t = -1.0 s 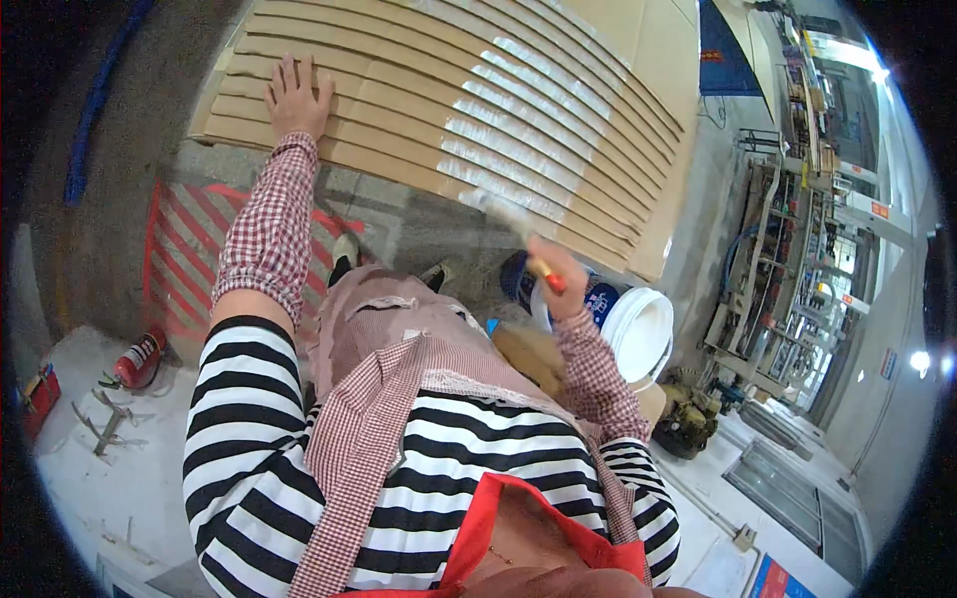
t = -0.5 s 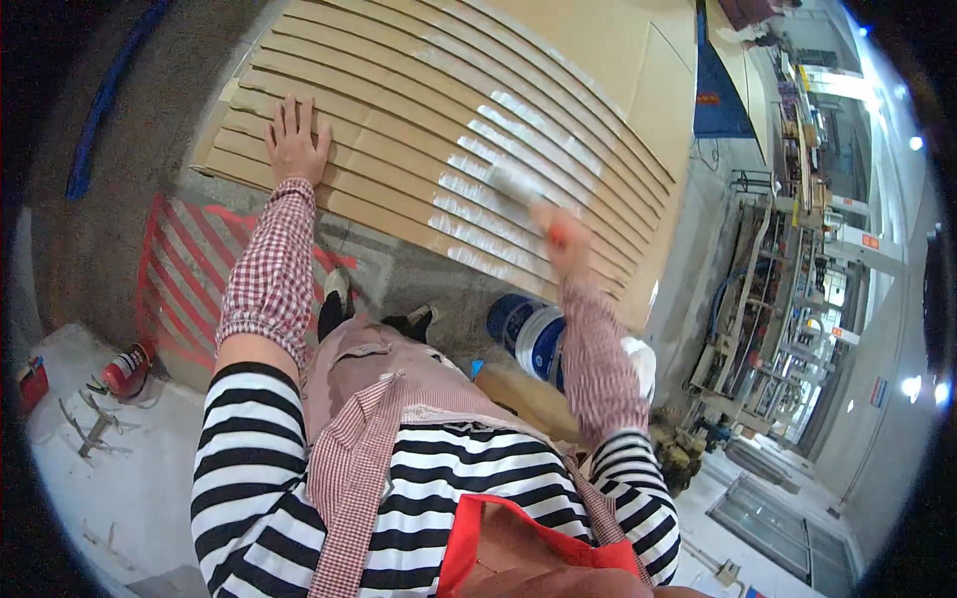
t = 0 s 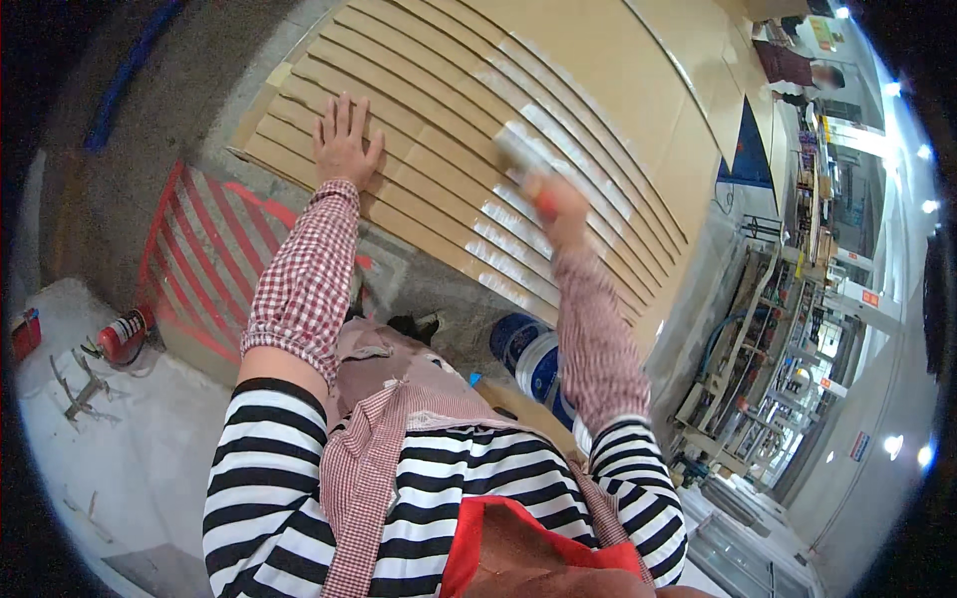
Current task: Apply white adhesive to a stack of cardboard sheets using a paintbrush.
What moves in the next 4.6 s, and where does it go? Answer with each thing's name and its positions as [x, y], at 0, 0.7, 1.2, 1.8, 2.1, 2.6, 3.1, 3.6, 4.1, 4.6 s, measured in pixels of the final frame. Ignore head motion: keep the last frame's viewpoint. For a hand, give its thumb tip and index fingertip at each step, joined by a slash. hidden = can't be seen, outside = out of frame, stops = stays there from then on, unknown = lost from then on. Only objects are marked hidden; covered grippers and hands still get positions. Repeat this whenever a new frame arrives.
small paint roller with red-tipped handle: [531, 169] [471, 265] [497, 259] [473, 227] [572, 158] [513, 131] [503, 122] [500, 148] [473, 198] [470, 256]
left hand: [378, 133]/[366, 98] [390, 139]/[378, 104] [393, 137]/[382, 104] [399, 134]/[380, 99] [358, 116]/[343, 88] [347, 111]/[326, 85] [350, 111]/[325, 83] [365, 116]/[322, 83] [367, 119]/[322, 81] [356, 112]/[320, 81]
right hand: [537, 189]/[535, 182] [495, 274]/[493, 264] [511, 271]/[512, 258] [488, 247]/[487, 233] [611, 177]/[604, 174] [526, 127]/[528, 146] [505, 126]/[514, 140] [509, 155]/[513, 177] [461, 221]/[467, 229] [476, 269]/[477, 274]

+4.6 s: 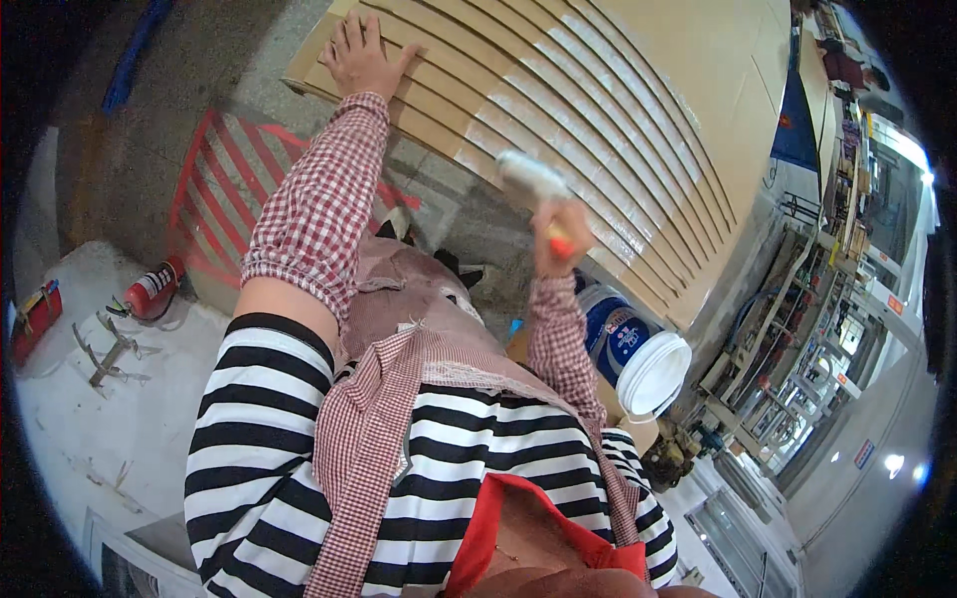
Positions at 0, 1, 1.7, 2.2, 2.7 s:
small paint roller with red-tipped handle: [544, 199] [640, 279] [615, 210] [579, 179] [582, 219]
left hand: [416, 46]/[375, 14] [352, 87]/[362, 81] [353, 112]/[361, 107] [332, 92]/[368, 117] [345, 85]/[373, 98]
right hand: [550, 213]/[551, 217] [658, 305]/[649, 296] [629, 220]/[622, 223] [577, 189]/[580, 192] [585, 235]/[582, 238]

